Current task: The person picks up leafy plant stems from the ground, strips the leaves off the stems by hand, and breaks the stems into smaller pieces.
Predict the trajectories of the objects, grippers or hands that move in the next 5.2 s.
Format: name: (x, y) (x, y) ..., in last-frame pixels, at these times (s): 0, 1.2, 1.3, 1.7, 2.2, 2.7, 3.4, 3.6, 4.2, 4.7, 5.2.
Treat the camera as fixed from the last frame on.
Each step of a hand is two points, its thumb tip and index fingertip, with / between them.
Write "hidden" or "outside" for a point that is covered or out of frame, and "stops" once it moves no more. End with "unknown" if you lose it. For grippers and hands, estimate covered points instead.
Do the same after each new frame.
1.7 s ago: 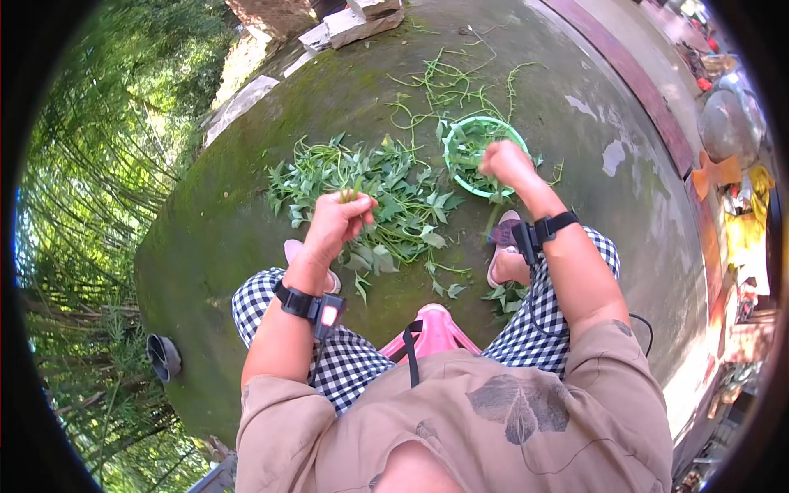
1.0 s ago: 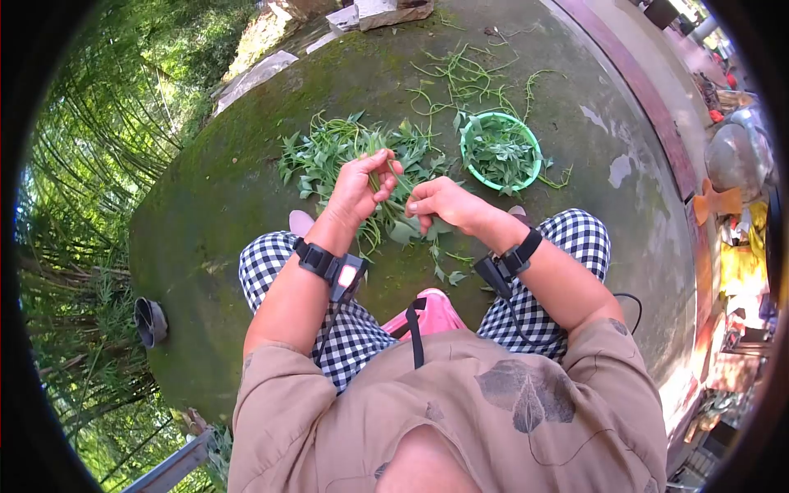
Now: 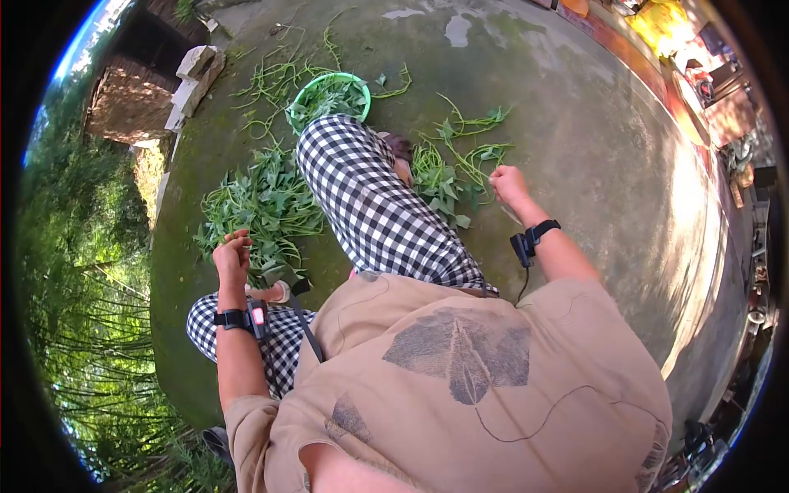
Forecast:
bunch of leafy stalks: (250, 255) (289, 281) (290, 278) (295, 279) (298, 284) hidden hidden hidden hidden hidden hidden
single leaf stalk: (491, 179) (436, 165) (433, 165) hidden hidden hidden hidden hidden hidden hidden hidden
forked vine stem: (467, 126) (467, 126) (467, 126) (458, 131) (461, 147) (461, 147) (461, 147) (461, 147) (461, 147) (462, 148) (470, 169)
bunch of long vine stems: (485, 155) (485, 155) (485, 155) (485, 155) (485, 155) (486, 153) (482, 146) (483, 145) (482, 134) (476, 139) (476, 139)
left hand: (240, 237)/(244, 230) (292, 268)/(297, 270) (295, 265)/(301, 267) (303, 267)/(305, 270) (304, 272)/(307, 273) (302, 264)/(306, 273) (305, 253)/(310, 257) (306, 254)/(311, 258) (296, 235)/(301, 239) (299, 235)/(304, 240) (303, 247)/(308, 252)
right hand: (491, 179)/(492, 182) (436, 163)/(438, 160) (433, 162)/(436, 159) (451, 144)/(448, 140) (443, 171)/(441, 161) (495, 159)/(498, 160) (468, 157)/(475, 160) (473, 155)/(477, 160) (480, 139)/(482, 136) (451, 156)/(456, 160) (473, 183)/(474, 184)

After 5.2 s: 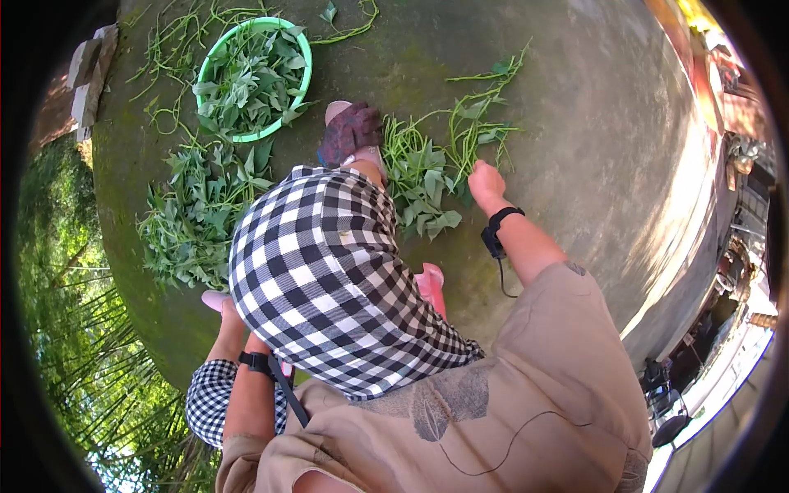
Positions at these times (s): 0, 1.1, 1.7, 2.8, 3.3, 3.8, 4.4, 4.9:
bunch of leafy stalks: hidden (275, 327) (221, 418) (244, 408) (203, 401) (237, 377) (218, 364) (250, 416)
forked vine stem: (470, 142) (522, 166) (231, 433) (203, 364) (215, 361) (226, 336) (256, 315) hidden
left hand: (271, 295)/(278, 297) (275, 314)/(283, 309) (215, 417)/(214, 409) (223, 405)/(227, 401) (187, 400)/(187, 397) (229, 377)/(235, 374) (196, 364)/(198, 358) (237, 414)/(244, 407)
right hand: (477, 173)/(477, 171) (529, 182)/(539, 192) (266, 488)/(257, 478) (218, 420)/(226, 417) (225, 409)/(237, 408) (221, 402)/(238, 400) (275, 368)/(277, 351) (188, 447)/(168, 447)

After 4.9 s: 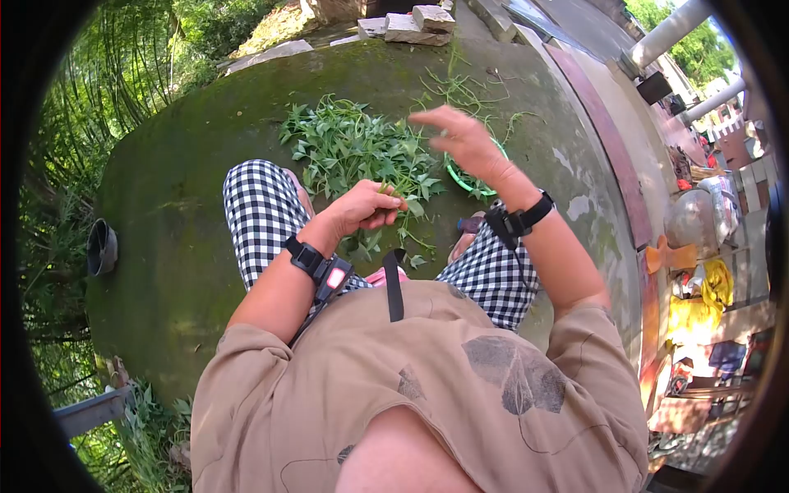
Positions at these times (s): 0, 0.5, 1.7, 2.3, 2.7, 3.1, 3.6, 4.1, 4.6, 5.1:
bunch of leafy stalks: (375, 217) (392, 200) (352, 223) (367, 243) hidden hidden hidden hidden hidden hidden
single leaf stalk: hidden (400, 208) (497, 301) (484, 291) hidden hidden hidden hidden hidden hidden
bunch of long vine stems: (550, 283) (550, 283) (550, 283) (550, 283) (544, 278) (537, 272) (530, 289) (532, 290) (529, 296) (517, 316)
left hand: (398, 201)/(403, 208) (394, 166)/(407, 171) (365, 216)/(362, 220) (380, 238)/(380, 242) unknown
right hand: (434, 144)/(418, 118) (400, 208)/(403, 219) (499, 305)/(499, 304) (488, 300)/(489, 301) (536, 285)/(537, 283) (535, 279)/(538, 269) (514, 306)/(523, 306) (523, 311)/(524, 313) (520, 314)/(524, 319) (495, 332)/(499, 337)

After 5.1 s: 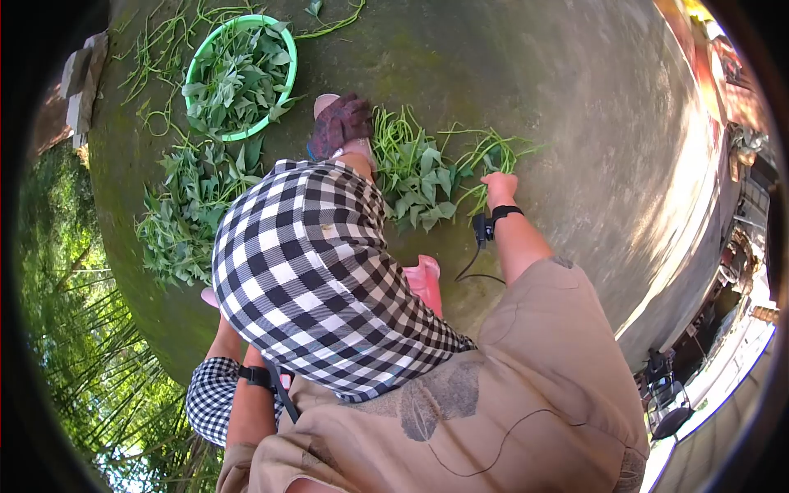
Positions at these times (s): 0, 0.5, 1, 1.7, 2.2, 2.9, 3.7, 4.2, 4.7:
bunch of leafy stalks: hidden hidden (275, 322) (238, 409) (259, 440) (197, 379) (197, 399) (214, 374) (212, 377)
bunch of long vine stems: (492, 158) (486, 150) (517, 170) (601, 146) (307, 131) (291, 122) (140, 112) stops
single leaf stalk: hidden hidden hidden hidden hidden (189, 357) (184, 403) (203, 385) outside
right hand: (487, 178)/(497, 176) (478, 165)/(481, 159) (521, 214)/(517, 206) (613, 372)/(605, 358) outside (251, 477)/(246, 465) (185, 411)/(185, 395) (204, 400)/(206, 393) outside/(190, 489)

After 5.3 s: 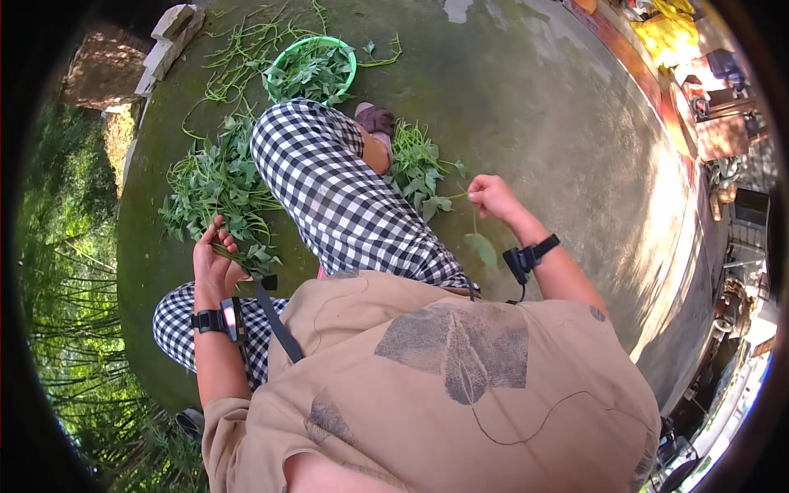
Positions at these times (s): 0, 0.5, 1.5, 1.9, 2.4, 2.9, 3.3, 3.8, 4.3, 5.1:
bunch of leafy stalks: (239, 255) (240, 271) (248, 266) (224, 252) (164, 219) (168, 179) (174, 176) (189, 193) (206, 195) (183, 179)
single leaf stalk: (471, 203) (427, 165) (416, 156) hidden hidden hidden hidden hidden hidden hidden
short bare stem: hidden hidden (435, 149) (418, 133) hidden hidden hidden hidden hidden hidden
left hand: (211, 224)/(219, 216) (214, 242)/(223, 237) (227, 240)/(237, 237) (204, 230)/(215, 224) (132, 219)/(132, 207) (152, 186)/(156, 178) (153, 178)/(158, 170) (164, 170)/(170, 166) (183, 167)/(193, 164) (174, 148)/(181, 148)
right hand: (469, 195)/(471, 196) (410, 161)/(410, 155) (431, 151)/(429, 142) (418, 120)/(409, 104) (148, 167)/(154, 158) (165, 164)/(163, 175) (174, 138)/(189, 142) (202, 179)/(201, 196) (179, 172)/(187, 173) (195, 112)/(198, 121)

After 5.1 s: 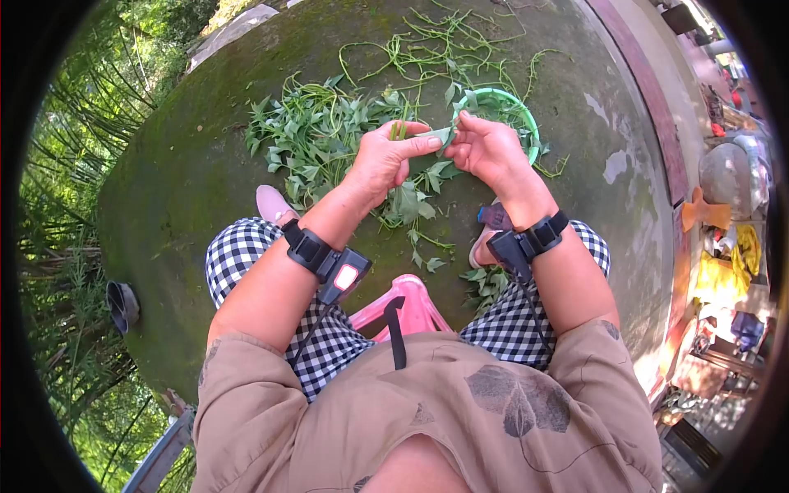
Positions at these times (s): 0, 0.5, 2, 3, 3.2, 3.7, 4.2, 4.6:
bunch of leafy stalks: (406, 173) (400, 176) (391, 179) (384, 177) (373, 165) (325, 157) (380, 185) (385, 182)
left hand: (434, 139)/(425, 135) (418, 139)/(418, 147) (399, 151)/(396, 158) (389, 140)/(393, 144) (372, 127)/(378, 128) (320, 107)/(325, 107) (409, 166)/(410, 167) (408, 164)/(410, 167)
right hand: (463, 114)/(458, 126) (449, 120)/(446, 130) (413, 152)/(418, 149) (402, 161)/(410, 156) (405, 164)/(411, 160) (441, 161)/(444, 156) (426, 172)/(423, 166) (421, 174)/(420, 163)

